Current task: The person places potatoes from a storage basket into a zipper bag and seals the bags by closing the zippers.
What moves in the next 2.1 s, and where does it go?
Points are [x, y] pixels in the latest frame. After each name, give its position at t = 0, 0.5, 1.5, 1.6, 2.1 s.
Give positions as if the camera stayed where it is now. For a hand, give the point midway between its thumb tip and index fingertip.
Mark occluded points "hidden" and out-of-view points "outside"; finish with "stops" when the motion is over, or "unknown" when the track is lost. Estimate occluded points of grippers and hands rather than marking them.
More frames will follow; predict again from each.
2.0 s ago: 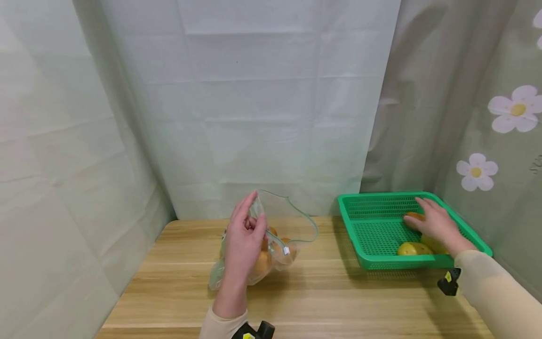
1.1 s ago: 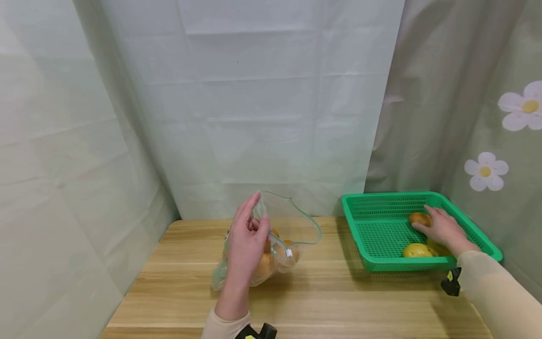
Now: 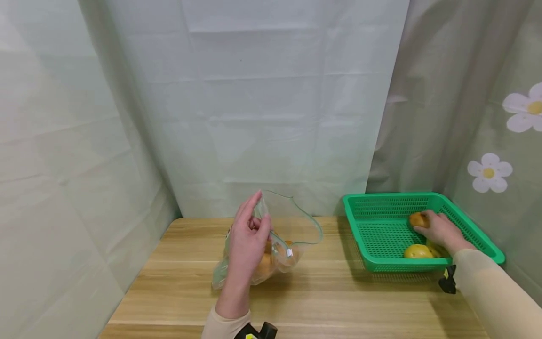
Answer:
brown potato: [420, 220] [419, 221] [398, 200] [393, 200] [369, 196]
right hand: [413, 221] [412, 220] [389, 202] [384, 200] [360, 197]

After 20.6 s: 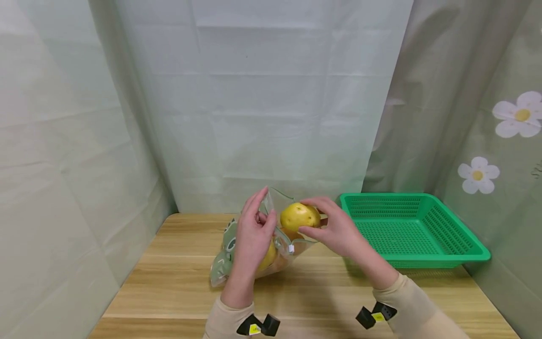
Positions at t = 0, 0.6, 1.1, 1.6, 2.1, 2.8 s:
brown potato: hidden [292, 241] [292, 241] [295, 250] [302, 259] [295, 242]
yellow potato: [268, 253] [268, 253] [265, 256] [260, 260] stops
yellow potato with dark spots: [300, 219] [281, 225] [278, 225] [274, 237] [286, 243] [301, 231]
right hand: [290, 217] [284, 218] [299, 216] [307, 212] [304, 220] [316, 199]

